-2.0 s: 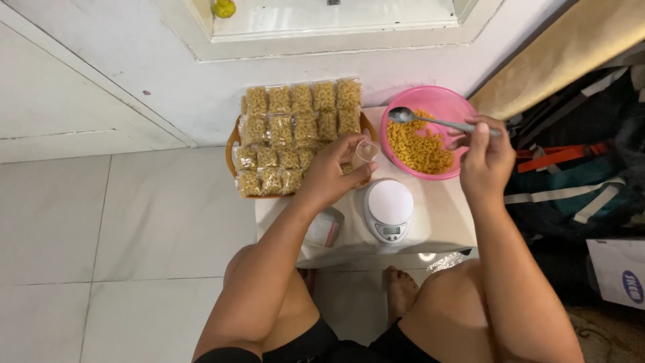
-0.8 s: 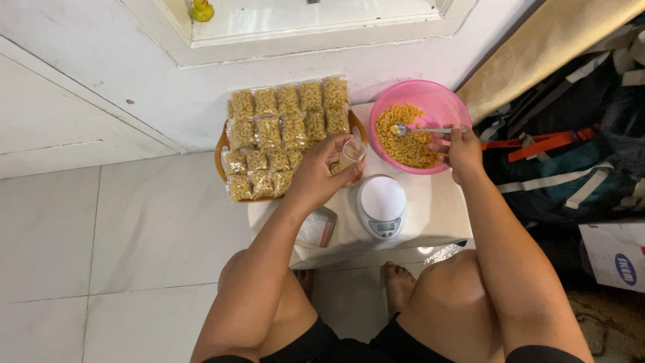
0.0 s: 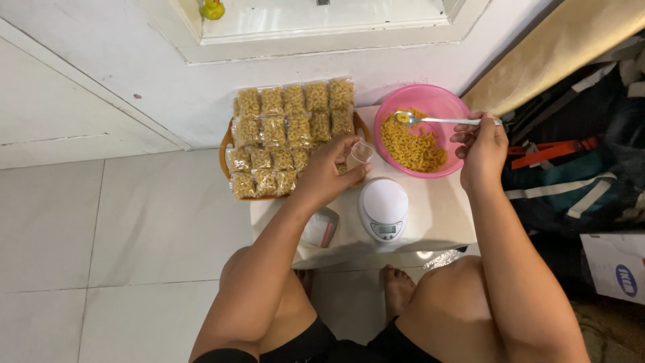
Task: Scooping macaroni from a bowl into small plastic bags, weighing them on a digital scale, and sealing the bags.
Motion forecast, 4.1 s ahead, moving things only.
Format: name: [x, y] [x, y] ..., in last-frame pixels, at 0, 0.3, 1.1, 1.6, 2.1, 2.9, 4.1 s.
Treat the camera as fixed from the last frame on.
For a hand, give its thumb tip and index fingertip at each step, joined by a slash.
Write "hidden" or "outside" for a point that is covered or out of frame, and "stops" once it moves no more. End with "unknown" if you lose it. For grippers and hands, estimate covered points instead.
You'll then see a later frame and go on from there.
long metal spoon: [441, 121] [426, 137] [425, 136] [431, 137] [430, 137] [436, 120] [424, 136]
right hand: [490, 117]/[471, 118] [482, 130]/[461, 134] [445, 130]/[438, 133] [456, 132]/[444, 136] [456, 134]/[445, 136] [480, 116]/[466, 117] [448, 130]/[436, 134]

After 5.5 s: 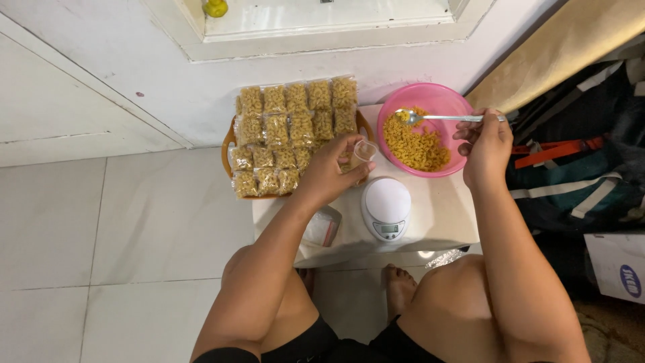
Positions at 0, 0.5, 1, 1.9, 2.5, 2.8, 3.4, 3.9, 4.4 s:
long metal spoon: [446, 118] [433, 134] [427, 137] [431, 136] [439, 118] [417, 146] [439, 98] [423, 135] [422, 136]
right hand: [493, 114]/[476, 115] [482, 138]/[463, 136] [453, 130]/[442, 134] [462, 131]/[449, 134] [490, 115]/[474, 115] [459, 146]/[444, 145] [486, 82]/[469, 89] [446, 130]/[440, 133] [449, 128]/[441, 131]

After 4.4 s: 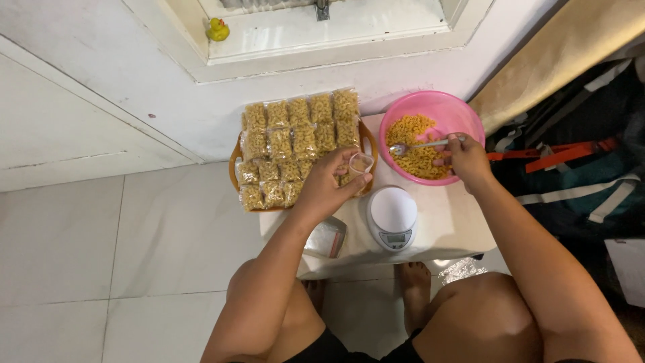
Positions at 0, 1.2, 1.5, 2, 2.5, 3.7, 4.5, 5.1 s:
long metal spoon: [425, 144] [439, 134] [436, 125] [429, 130] [423, 145] [424, 144] [426, 143] [437, 127]
right hand: [452, 136]/[445, 139] [478, 125]/[464, 129] [485, 113]/[468, 118] [478, 124]/[460, 128] [441, 141]/[436, 142] [451, 137]/[444, 140] [455, 136]/[445, 140] [478, 121]/[463, 123]

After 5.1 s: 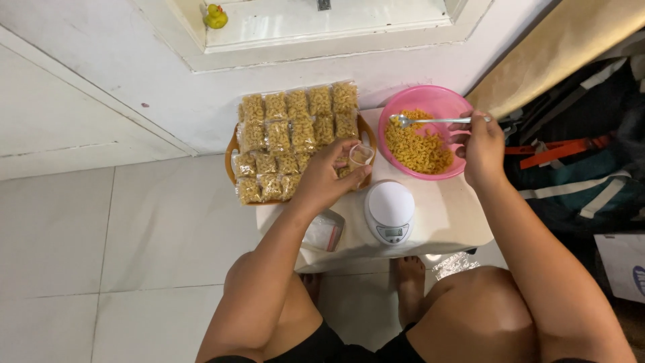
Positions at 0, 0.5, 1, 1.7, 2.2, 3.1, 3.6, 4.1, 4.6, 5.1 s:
long metal spoon: [436, 121] [416, 139] [432, 130] [426, 139] [427, 139] [441, 122] [430, 121] [419, 141] [426, 139] [439, 120]
right hand: [478, 115]/[463, 117] [460, 133]/[444, 135] [453, 124]/[447, 126] [455, 131]/[444, 136] [458, 132]/[449, 136] [494, 107]/[474, 116] [473, 117]/[455, 118] [442, 133]/[433, 137] [456, 133]/[446, 138] [480, 114]/[462, 117]

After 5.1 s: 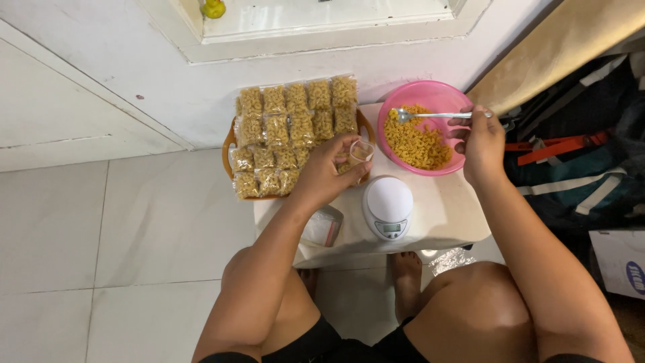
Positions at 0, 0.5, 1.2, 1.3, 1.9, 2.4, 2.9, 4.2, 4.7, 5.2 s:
long metal spoon: [439, 115] [420, 137] [419, 135] [422, 135] [427, 137] [444, 115] [419, 138] [444, 130] [440, 132] [441, 120]
right hand: [481, 110]/[463, 112] [466, 128]/[446, 133] [443, 129]/[432, 132] [447, 129]/[436, 132] [458, 129]/[447, 133] [490, 108]/[472, 111] [464, 126]/[446, 133] [470, 117]/[459, 122] [471, 122]/[458, 128] [481, 106]/[465, 113]

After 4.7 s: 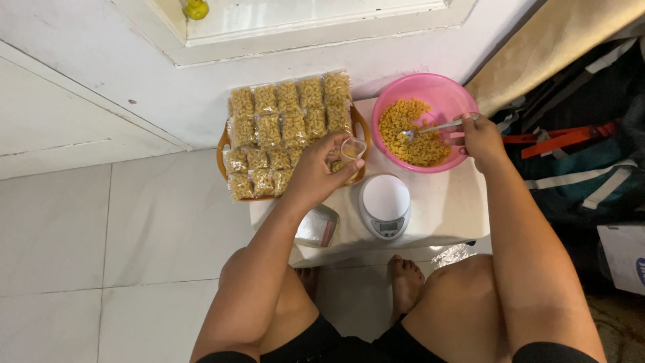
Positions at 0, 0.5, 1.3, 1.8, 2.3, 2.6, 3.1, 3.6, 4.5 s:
long metal spoon: [436, 127] [438, 116] [412, 125] [446, 109] [427, 114] [431, 115] [433, 121] [432, 122] [435, 99]
right hand: [469, 116]/[455, 123] [478, 100]/[462, 107] [464, 116]/[440, 120] [476, 102]/[463, 106] [448, 113]/[437, 114] [460, 111]/[447, 113] [461, 112]/[450, 116] [466, 113]/[454, 119] [482, 82]/[467, 89]

